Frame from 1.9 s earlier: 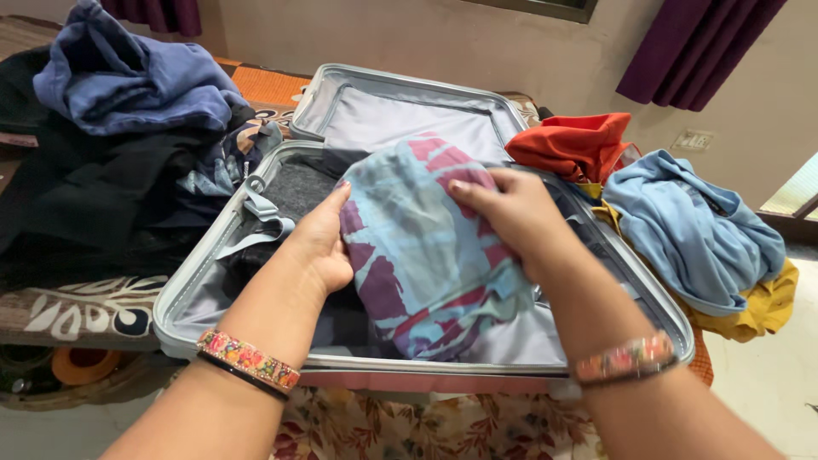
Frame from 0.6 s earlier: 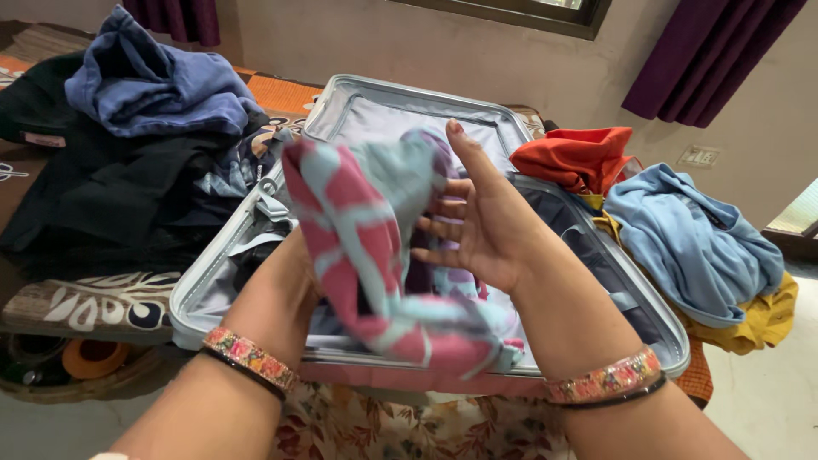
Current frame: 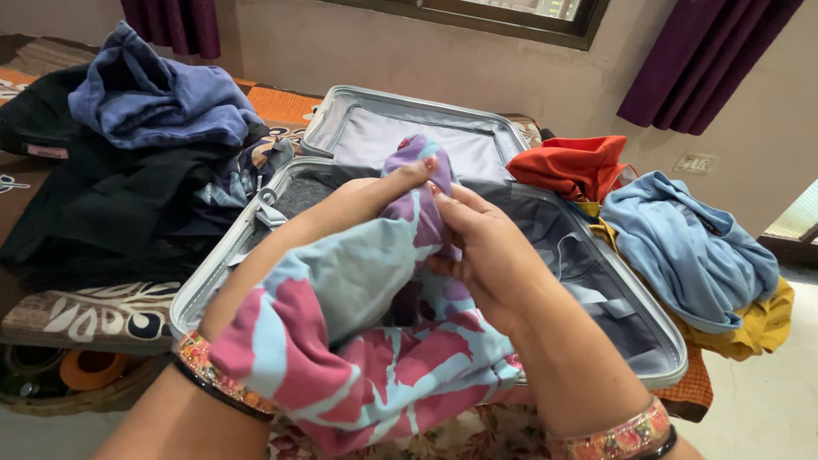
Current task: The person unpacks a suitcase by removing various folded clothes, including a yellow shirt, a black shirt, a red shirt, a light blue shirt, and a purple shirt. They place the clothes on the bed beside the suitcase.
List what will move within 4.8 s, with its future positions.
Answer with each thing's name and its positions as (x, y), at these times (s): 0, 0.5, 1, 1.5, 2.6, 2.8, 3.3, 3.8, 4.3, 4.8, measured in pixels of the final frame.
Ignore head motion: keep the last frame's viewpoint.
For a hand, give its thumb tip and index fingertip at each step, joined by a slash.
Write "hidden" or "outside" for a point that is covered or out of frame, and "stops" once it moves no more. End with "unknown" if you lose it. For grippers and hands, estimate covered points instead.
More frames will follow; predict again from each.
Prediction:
purple, teal and pink patterned garment: (371, 300) (445, 173) (448, 283) (380, 191) (169, 121) stops
folded dark grey jeans: (304, 194) (304, 194) (304, 194) (304, 194) (304, 194) (304, 194) (364, 234) (385, 235) (535, 277) (537, 207)
left hand: (414, 176)/(429, 208) (445, 39)/(473, 52) (455, 249)/(443, 316) (424, 147)/(418, 144) (197, 130)/(203, 144) (262, 152)/(240, 159) (375, 314)/(396, 261) (384, 211)/(386, 180) (523, 290)/(531, 229) (380, 178)/(406, 208)
right hand: (439, 193)/(416, 188) (598, 94)/(531, 141) (474, 254)/(471, 262) (429, 189)/(419, 135) (428, 200)/(419, 169) (449, 214)/(437, 203) (463, 254)/(453, 245) (497, 228)/(496, 249) (563, 231)/(530, 223) (590, 156)/(538, 145)

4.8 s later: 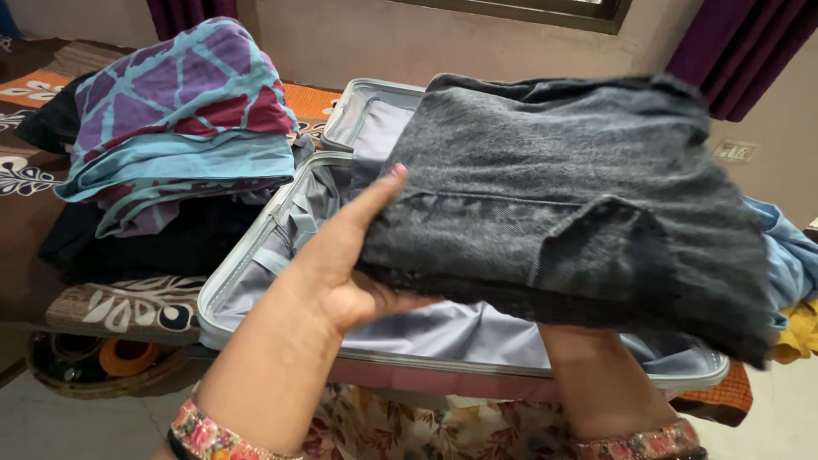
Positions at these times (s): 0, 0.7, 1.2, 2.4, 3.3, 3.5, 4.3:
folded dark grey jeans: (562, 204) (255, 28) (311, 116) stops
left hand: (397, 175)/(424, 205) outside (243, 117)/(232, 126) (405, 294)/(408, 273) (425, 304)/(422, 299) (430, 294)/(424, 291) (428, 292)/(414, 253)
right hand: (619, 149)/(563, 139) (535, 134)/(469, 134) (511, 198)/(474, 197) (467, 265)/(454, 264) (468, 279)/(494, 289) (486, 276)/(491, 275) (494, 222)/(501, 222)

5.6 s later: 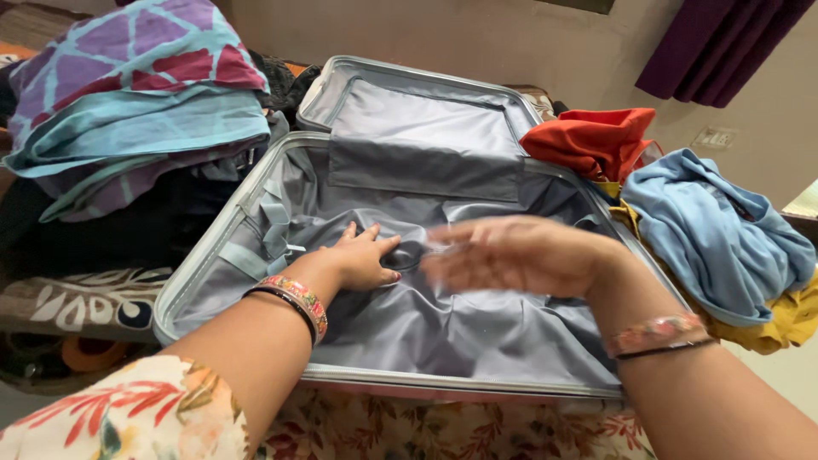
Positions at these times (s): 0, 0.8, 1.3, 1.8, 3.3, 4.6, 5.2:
grey suitcase strap with buckle: (271, 252) (271, 252) (271, 252) (271, 252) (271, 252) (259, 238) (222, 181)
grey suitcase strap with buckle: (623, 291) (623, 291) (623, 291) (588, 261) (652, 259) (668, 264) (668, 264)
left hand: (395, 280)/(395, 239) (393, 275)/(395, 235) (397, 282)/(396, 246) (412, 279)/(409, 252) (403, 289)/(408, 266) (326, 257)/(317, 232) (217, 173)/(221, 169)
right hand: (481, 239)/(437, 245) (489, 279)/(440, 272) (515, 348)/(522, 296) (528, 270)/(538, 247) (662, 251)/(670, 249) (417, 281)/(397, 266) (419, 283)/(400, 273)

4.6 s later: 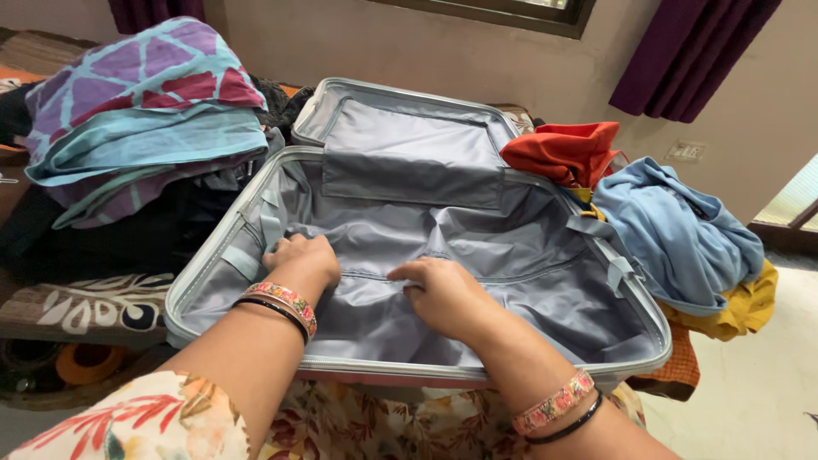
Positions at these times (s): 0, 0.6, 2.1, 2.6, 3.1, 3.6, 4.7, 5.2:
light blue shirt: (677, 233) (677, 233) (677, 233) (677, 233) (618, 171) (652, 217) (470, 263) (490, 251)
grey suitcase strap with buckle: (265, 249) (230, 198) (257, 222) stops
left hand: (324, 270)/(316, 247) (224, 192)/(227, 188) (451, 204)/(466, 202) (521, 186)/(522, 163) (537, 167)/(540, 151) (457, 165)/(476, 207) (432, 281)/(417, 281) (438, 174)/(440, 169)
right hand: (410, 290)/(391, 276) (412, 291)/(395, 283) (519, 203)/(514, 192) (544, 202)/(548, 188) (624, 179)/(641, 173) (464, 129)/(463, 119) (464, 324)/(484, 265) (464, 296)/(465, 267)

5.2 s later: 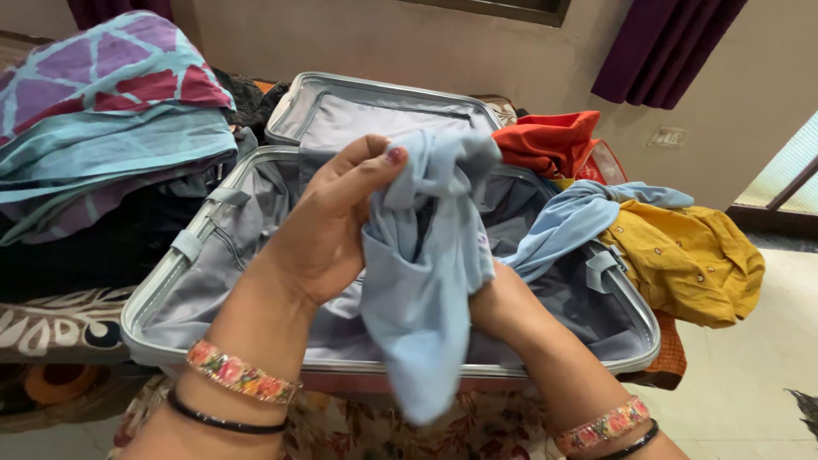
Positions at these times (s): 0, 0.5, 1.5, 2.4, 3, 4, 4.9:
light blue shirt: (432, 256) (421, 284) (411, 272) (440, 244) (442, 244) (404, 268) (392, 243)
left hand: (393, 168)/(395, 162) (370, 300)/(379, 297) (360, 230)/(373, 186) (330, 210)/(295, 133) (424, 221)/(395, 142) (314, 199)/(339, 207) (400, 196)/(411, 188)
right hand: (435, 292)/(434, 262) (522, 231)/(530, 222) (485, 237)/(490, 214) (551, 213)/(547, 207) (418, 334)/(434, 288) (452, 307)/(469, 218) (448, 248)/(470, 181)

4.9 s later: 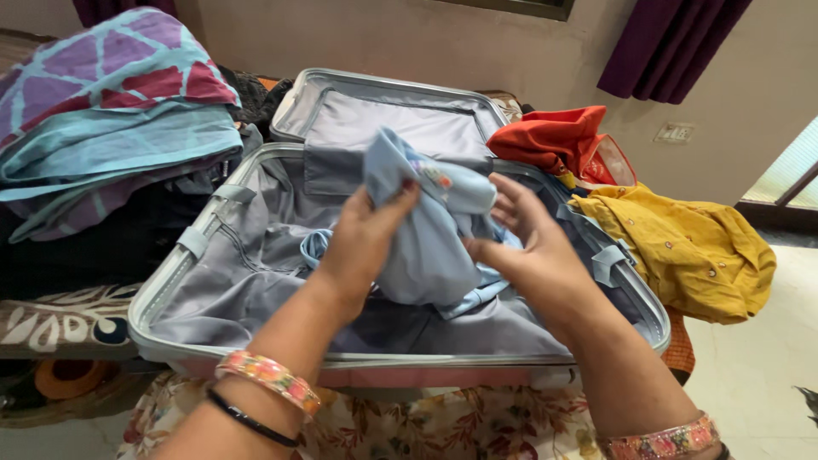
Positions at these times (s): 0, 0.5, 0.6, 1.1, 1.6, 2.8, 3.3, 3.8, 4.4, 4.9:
light blue shirt: (428, 230) (437, 201) (439, 200) (428, 277) (441, 212) (467, 225) (446, 88) (411, 246) (412, 257) (456, 233)
left hand: (416, 189)/(428, 181) (375, 146)/(376, 120) (367, 143)/(374, 116) (499, 172)/(499, 184) (396, 89)/(405, 59) (311, 167)/(288, 169) (350, 2)/(349, 10) (302, 259)/(324, 240) (449, 243)/(447, 225) (411, 235)/(390, 271)
right hand: (463, 242)/(487, 175) (555, 180)/(546, 180) (557, 179)/(542, 183) (468, 224)/(442, 184) (573, 183)/(582, 166) (629, 126)/(563, 132) (751, 6)/outside (555, 282)/(545, 282) (475, 312)/(465, 250) (537, 175)/(508, 182)

